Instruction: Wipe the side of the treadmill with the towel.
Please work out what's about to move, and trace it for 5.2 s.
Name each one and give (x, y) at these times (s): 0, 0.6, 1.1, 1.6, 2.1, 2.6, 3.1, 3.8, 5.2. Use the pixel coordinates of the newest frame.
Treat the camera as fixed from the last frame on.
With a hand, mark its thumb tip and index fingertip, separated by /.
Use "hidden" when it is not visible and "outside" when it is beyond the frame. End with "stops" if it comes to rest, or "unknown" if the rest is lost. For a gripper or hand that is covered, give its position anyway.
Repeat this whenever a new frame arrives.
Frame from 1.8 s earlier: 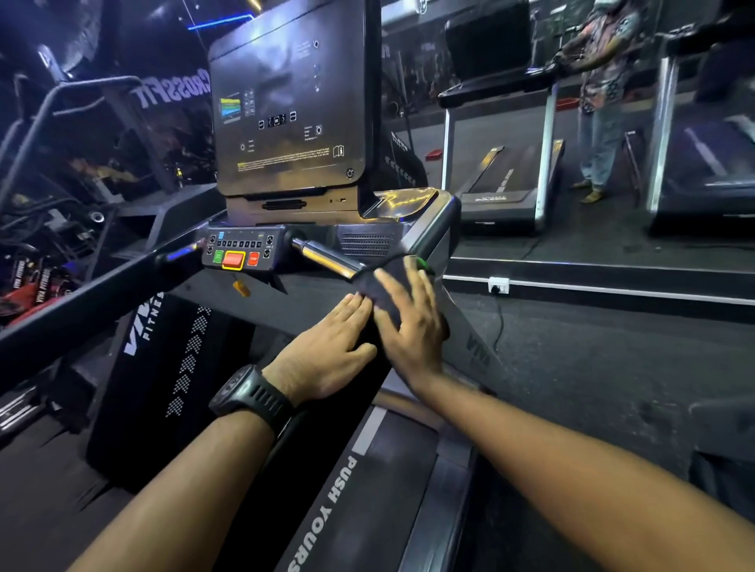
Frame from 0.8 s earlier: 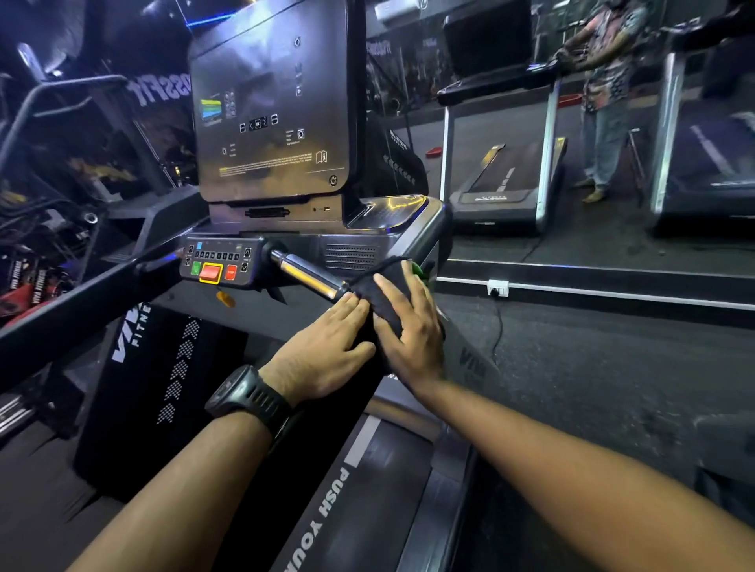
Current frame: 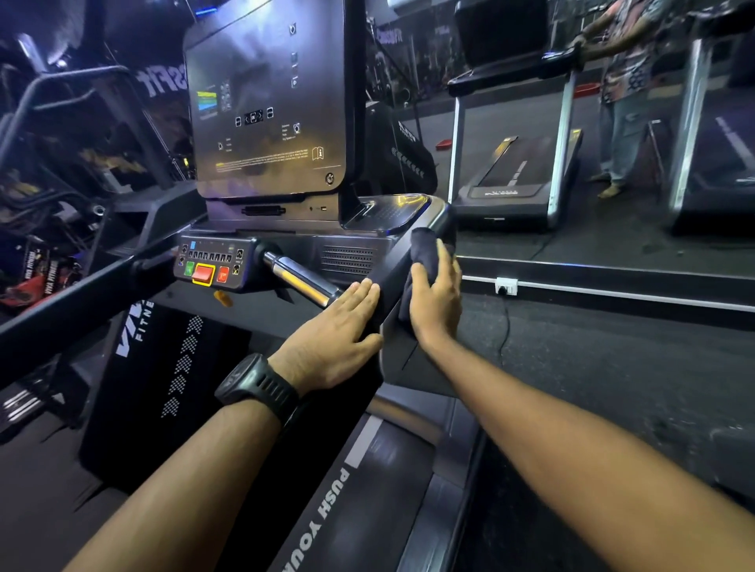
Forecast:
dark towel: (422, 262) (427, 249) (411, 260) (445, 230) (434, 233) (453, 213) (447, 257) (659, 334) hidden
left hand: (380, 327)/(377, 274) (393, 310)/(389, 261) (402, 297)/(397, 251) (415, 286)/(410, 241) (429, 270)/(420, 227) (433, 261)/(429, 219) (450, 257)/(439, 246) (683, 320)/(681, 313) unknown
right hand: (407, 272)/(423, 244) (416, 250)/(427, 233) (405, 263)/(406, 233) (432, 238)/(446, 217) (433, 235)/(439, 209) (453, 205)/(459, 194) (456, 241)/(458, 234) (704, 298)/(731, 287) unknown

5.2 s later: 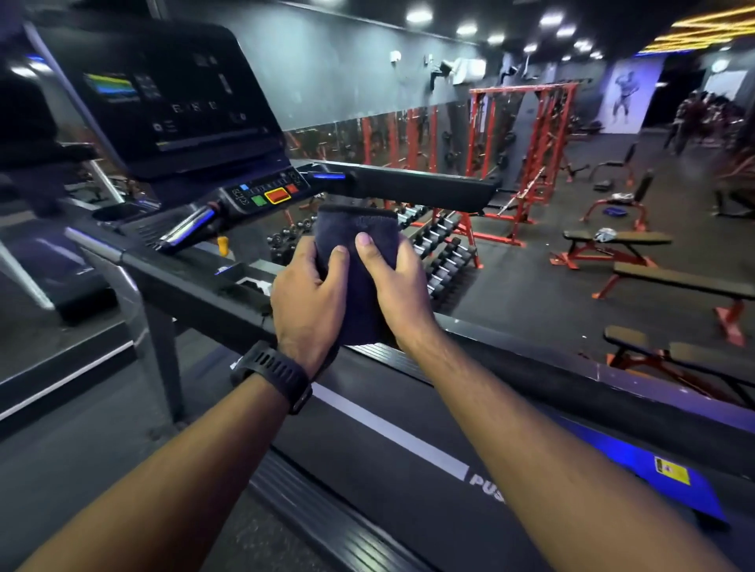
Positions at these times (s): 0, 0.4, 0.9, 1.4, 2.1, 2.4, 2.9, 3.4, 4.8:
dark towel: (357, 271) (319, 264) (298, 304) (281, 311) (263, 307) (264, 309) (287, 306) (266, 293) (266, 295)
left hand: (335, 242)/(329, 261) (295, 236)/(287, 255) (298, 319)/(293, 320) (342, 348)/(290, 318) (337, 331)/(281, 308) (340, 327)/(291, 320) (335, 325)/(301, 333) (331, 322)/(287, 348) (329, 319)/(295, 351)
right hand: (357, 237)/(362, 238) (317, 223)/(324, 234) (291, 275)/(318, 241) (281, 307)/(249, 275) (290, 304)/(236, 303) (297, 307)/(237, 311) (309, 315)/(266, 324) (276, 306)/(240, 316) (298, 317)/(261, 326)

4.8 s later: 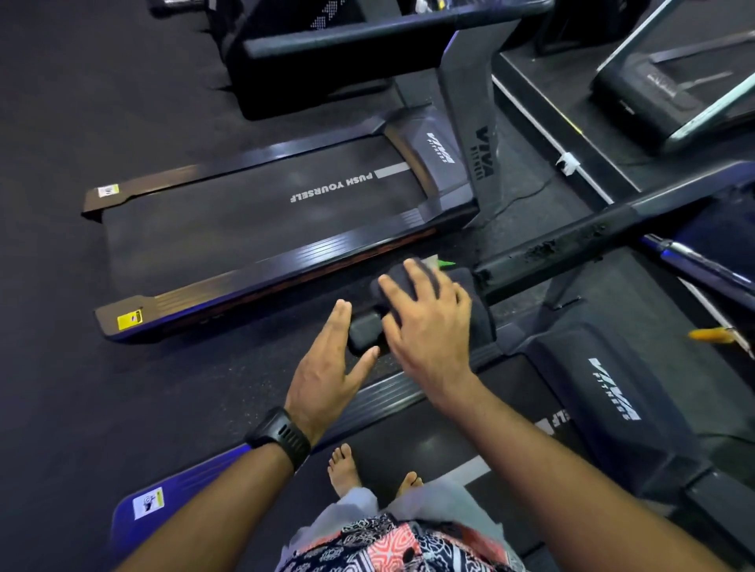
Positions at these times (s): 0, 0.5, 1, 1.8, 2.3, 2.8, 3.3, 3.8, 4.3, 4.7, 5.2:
dark towel: (429, 301) (455, 296) (446, 297) (438, 297) (465, 291) (476, 280) (469, 284) (519, 265) (493, 272) (526, 261) (506, 267)
left hand: (375, 353)/(345, 303) (374, 347)/(353, 304) (383, 348)/(356, 308) (391, 350)/(363, 308) (399, 352)/(367, 309) (408, 351)/(380, 308) (419, 350)/(389, 305) (436, 346)/(404, 302) (458, 340)/(423, 298) (461, 344)/(428, 299) (472, 339)/(440, 295)
right hand: (385, 320)/(385, 284) (422, 292)/(425, 258) (402, 315)/(400, 281) (422, 303)/(412, 270) (426, 304)/(426, 263) (453, 284)/(444, 255) (443, 308)/(433, 276) (483, 269)/(478, 243) (476, 294)/(460, 266) (500, 264)/(491, 232) (488, 291)/(474, 259)

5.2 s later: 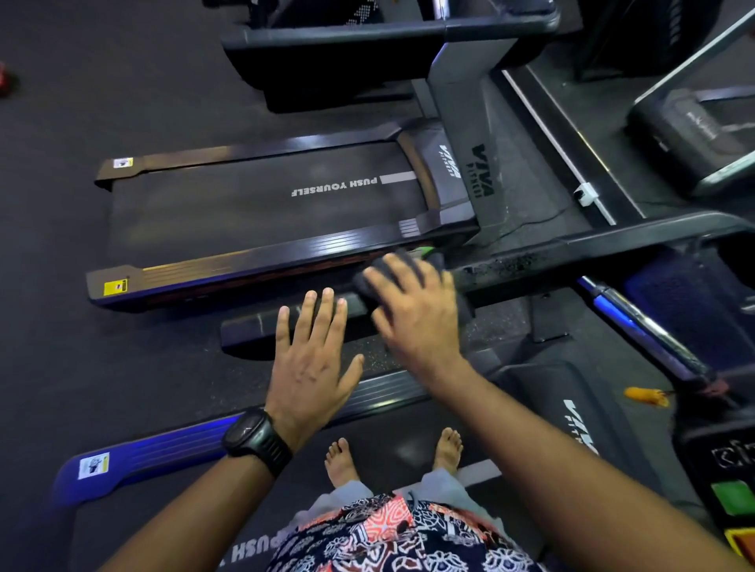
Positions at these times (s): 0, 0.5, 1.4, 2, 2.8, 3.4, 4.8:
dark towel: (408, 288) (479, 275) (456, 277) (459, 278) (523, 264) (543, 260) (535, 261)
left hand: (358, 356)/(337, 306) (378, 350)/(355, 301) (400, 347)/(377, 298) (414, 344)/(391, 296) (434, 339)/(409, 290) (450, 335)/(425, 287) (482, 330)/(457, 280)
right hand: (384, 309)/(378, 274) (449, 269)/(451, 238) (448, 283)/(443, 249) (449, 293)/(440, 259) (485, 268)/(487, 237) (511, 259)/(510, 231) (508, 278)/(498, 248)

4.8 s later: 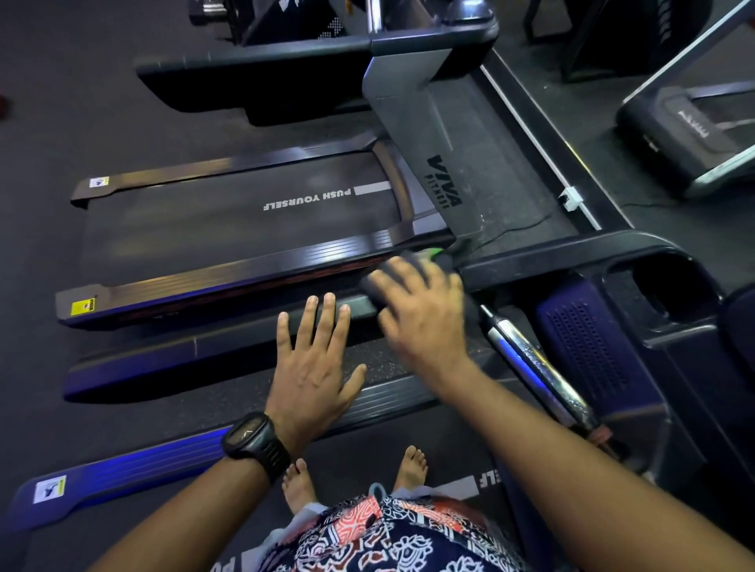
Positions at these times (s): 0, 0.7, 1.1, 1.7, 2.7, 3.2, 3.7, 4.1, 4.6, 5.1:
dark towel: (418, 292) (434, 287) (478, 281) (487, 276) (513, 272) (506, 267) (508, 268) (542, 259) (553, 252) (597, 240)
left hand: (360, 368)/(340, 313) (374, 363)/(354, 309) (387, 358)/(367, 304) (405, 355)/(385, 301) (417, 349)/(414, 293) (431, 341)/(433, 286) (447, 334)/(450, 279) (457, 331)/(462, 276) (461, 328)/(470, 276) (468, 322)/(483, 273)
right hand: (388, 312)/(381, 279) (409, 300)/(399, 269) (447, 274)/(450, 244) (457, 272)/(458, 241) (482, 266)/(484, 235) (497, 273)/(490, 239) (488, 290)/(474, 256) (521, 272)/(510, 239) (516, 267)/(508, 245) (563, 240)/(557, 220)

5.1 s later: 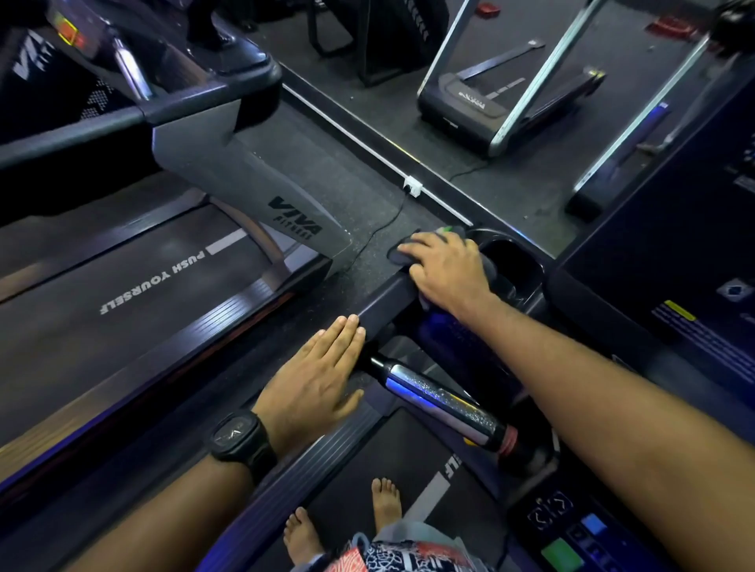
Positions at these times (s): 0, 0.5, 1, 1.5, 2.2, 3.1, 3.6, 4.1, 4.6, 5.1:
dark towel: (436, 257) (408, 282) (443, 254) (452, 264) (478, 298) (470, 253) (469, 259) (475, 248) (462, 254) (479, 295)
left hand: (362, 386)/(355, 328) (369, 372)/(366, 318) (372, 367)/(372, 314) (375, 365)/(375, 313) (380, 364)/(388, 308) (406, 333)/(410, 287) stops
right hand: (411, 268)/(399, 249) (406, 282)/(390, 264) (416, 271)/(405, 253) (443, 283)/(424, 250) (462, 332)/(450, 285) (443, 253)/(446, 223) (442, 251)/(451, 221) (443, 251)/(444, 225) (442, 263)/(439, 224) (458, 316)/(455, 267)

